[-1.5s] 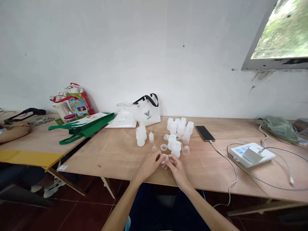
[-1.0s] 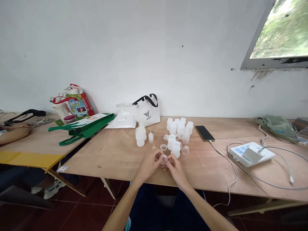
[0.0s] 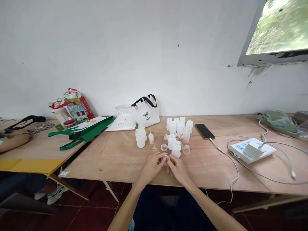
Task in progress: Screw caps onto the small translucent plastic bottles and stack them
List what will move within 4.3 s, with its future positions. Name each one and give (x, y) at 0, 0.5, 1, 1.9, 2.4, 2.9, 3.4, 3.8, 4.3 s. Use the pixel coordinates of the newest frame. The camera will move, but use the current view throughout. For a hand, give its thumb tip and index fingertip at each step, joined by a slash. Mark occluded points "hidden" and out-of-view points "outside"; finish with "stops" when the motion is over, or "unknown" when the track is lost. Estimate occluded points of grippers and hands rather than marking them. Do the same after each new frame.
translucent screw ring with nipple: (167, 158) (166, 160) (166, 159) (164, 161) (163, 163) (160, 169) (161, 160) stops
left hand: (167, 158)/(169, 160) (164, 159)/(164, 166) (166, 158)/(168, 164) (163, 162)/(165, 163) (165, 162)/(166, 168) (164, 170)/(167, 168) (164, 160)/(165, 161) (164, 156)/(165, 159) (163, 156)/(167, 161)
right hand: (165, 158)/(167, 166) (165, 160)/(170, 166) (165, 158)/(170, 166) (165, 163)/(169, 167) (164, 165)/(167, 168) (160, 168)/(161, 167) (162, 161)/(160, 157) (164, 160)/(162, 157) (164, 160)/(166, 160)

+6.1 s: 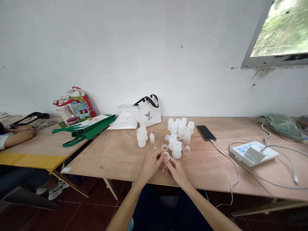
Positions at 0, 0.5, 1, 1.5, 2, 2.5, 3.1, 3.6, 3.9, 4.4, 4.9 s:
translucent screw ring with nipple: (166, 157) (167, 156) (158, 147) (159, 148) (160, 147) (162, 149) (163, 154) (166, 150) (163, 155) stops
small translucent plastic bottle: (177, 151) (177, 151) (177, 151) (177, 151) (175, 153) (173, 156) (175, 160) (176, 157) (172, 160) stops
left hand: (166, 154)/(166, 156) (167, 152)/(172, 153) (162, 149)/(160, 140) (164, 150)/(166, 146) (163, 149)/(158, 135) (166, 150)/(162, 147) (169, 159)/(167, 152) (167, 158)/(159, 136) (163, 151)/(163, 153) (163, 155)/(165, 154) (164, 154)/(163, 155)
right hand: (164, 159)/(161, 162) (164, 159)/(162, 165) (181, 153)/(179, 152) (181, 148)/(180, 141) (175, 153)/(175, 150) (169, 160)/(168, 149) (170, 163)/(169, 152) (170, 161)/(171, 150) (168, 164)/(169, 153) stops

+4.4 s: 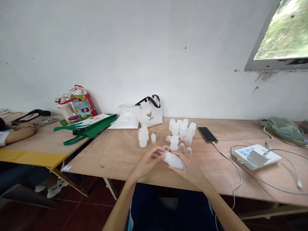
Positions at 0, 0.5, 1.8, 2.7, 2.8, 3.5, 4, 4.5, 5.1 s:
translucent screw ring with nipple: (166, 157) (166, 158) (199, 152) (180, 153) (180, 153) (180, 153) (180, 153) (179, 154) (173, 156)
small translucent plastic bottle: (175, 162) (175, 162) (197, 159) (179, 161) stops
clear dome cap: (188, 152) (188, 152) (188, 152) (188, 152) (188, 152) (181, 153) (168, 156) (159, 146) (164, 154)
left hand: (166, 155)/(167, 155) (166, 155)/(165, 156) (169, 155)/(170, 156) (171, 157)/(171, 157) (171, 158)/(172, 157) (181, 165)/(179, 147) (175, 159)/(171, 150) (162, 149)/(158, 142) (168, 154)/(167, 150)
right hand: (171, 166)/(170, 155) (170, 167)/(170, 155) (196, 161)/(193, 151) (192, 156)/(185, 151) unknown

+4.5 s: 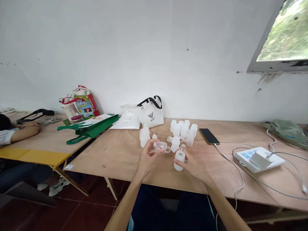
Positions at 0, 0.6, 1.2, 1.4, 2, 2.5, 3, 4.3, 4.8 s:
translucent screw ring with nipple: (180, 155) (174, 157) hidden hidden hidden hidden hidden hidden hidden
small translucent plastic bottle: (179, 162) (179, 161) (176, 169) (177, 170) (152, 156) (142, 147) stops
clear dome cap: (160, 147) (165, 154) (170, 164) (171, 165) (148, 142) (140, 139) stops
left hand: (164, 150)/(159, 143) (169, 155)/(168, 150) (179, 162)/(174, 161) (179, 164)/(174, 159) (151, 144)/(143, 135) (143, 142)/(138, 135) (142, 140)/(136, 134) (169, 162)/(173, 159) (170, 163)/(174, 160)
right hand: (175, 161)/(176, 155) (176, 165)/(176, 158) (173, 171)/(173, 167) (172, 171)/(171, 166) (170, 175)/(165, 164) (175, 167)/(171, 165) (178, 160)/(176, 161) (173, 163)/(170, 161) (173, 164)/(170, 161)

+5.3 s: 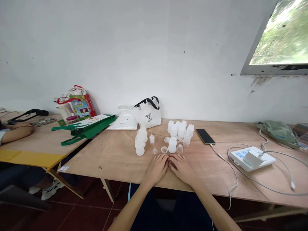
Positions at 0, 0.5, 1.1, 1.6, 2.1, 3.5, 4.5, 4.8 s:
clear silicone nipple: (155, 151) (155, 151) (155, 151) (156, 150) (156, 152) hidden (164, 157) (168, 156)
translucent screw ring: (164, 150) (164, 150) (164, 150) (164, 150) (164, 150) (164, 150) (166, 157) (169, 156)
left hand: (167, 163)/(171, 160) (167, 163)/(171, 160) (154, 153)/(156, 148) (157, 155)/(158, 147) (157, 155)/(160, 153) (162, 157)/(165, 149) (167, 159)/(170, 158) (167, 156)/(172, 156)
right hand: (170, 165)/(167, 162) (170, 165)/(168, 162) (170, 164)/(167, 163) (170, 164)/(167, 163) (170, 164)/(167, 163) (170, 164)/(167, 163) (170, 162)/(170, 161) (172, 156)/(169, 152)

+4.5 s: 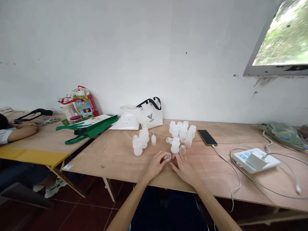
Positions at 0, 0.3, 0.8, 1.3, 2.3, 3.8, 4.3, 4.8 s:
clear silicone nipple: (166, 157) (169, 157) (170, 157) (170, 158) (169, 157) (170, 159) stops
left hand: (169, 159)/(172, 158) (169, 157)/(174, 156) (171, 157)/(170, 157) (169, 156)/(167, 155) (171, 157)/(171, 158) (171, 157)/(168, 163) (171, 156)/(169, 163) (171, 159)/(168, 167)
right hand: (172, 163)/(171, 161) (173, 157)/(171, 153) (172, 158)/(170, 153) (172, 157)/(170, 155) (171, 158)/(168, 156) (172, 157)/(170, 155) (172, 157)/(169, 156) (172, 160)/(169, 159)

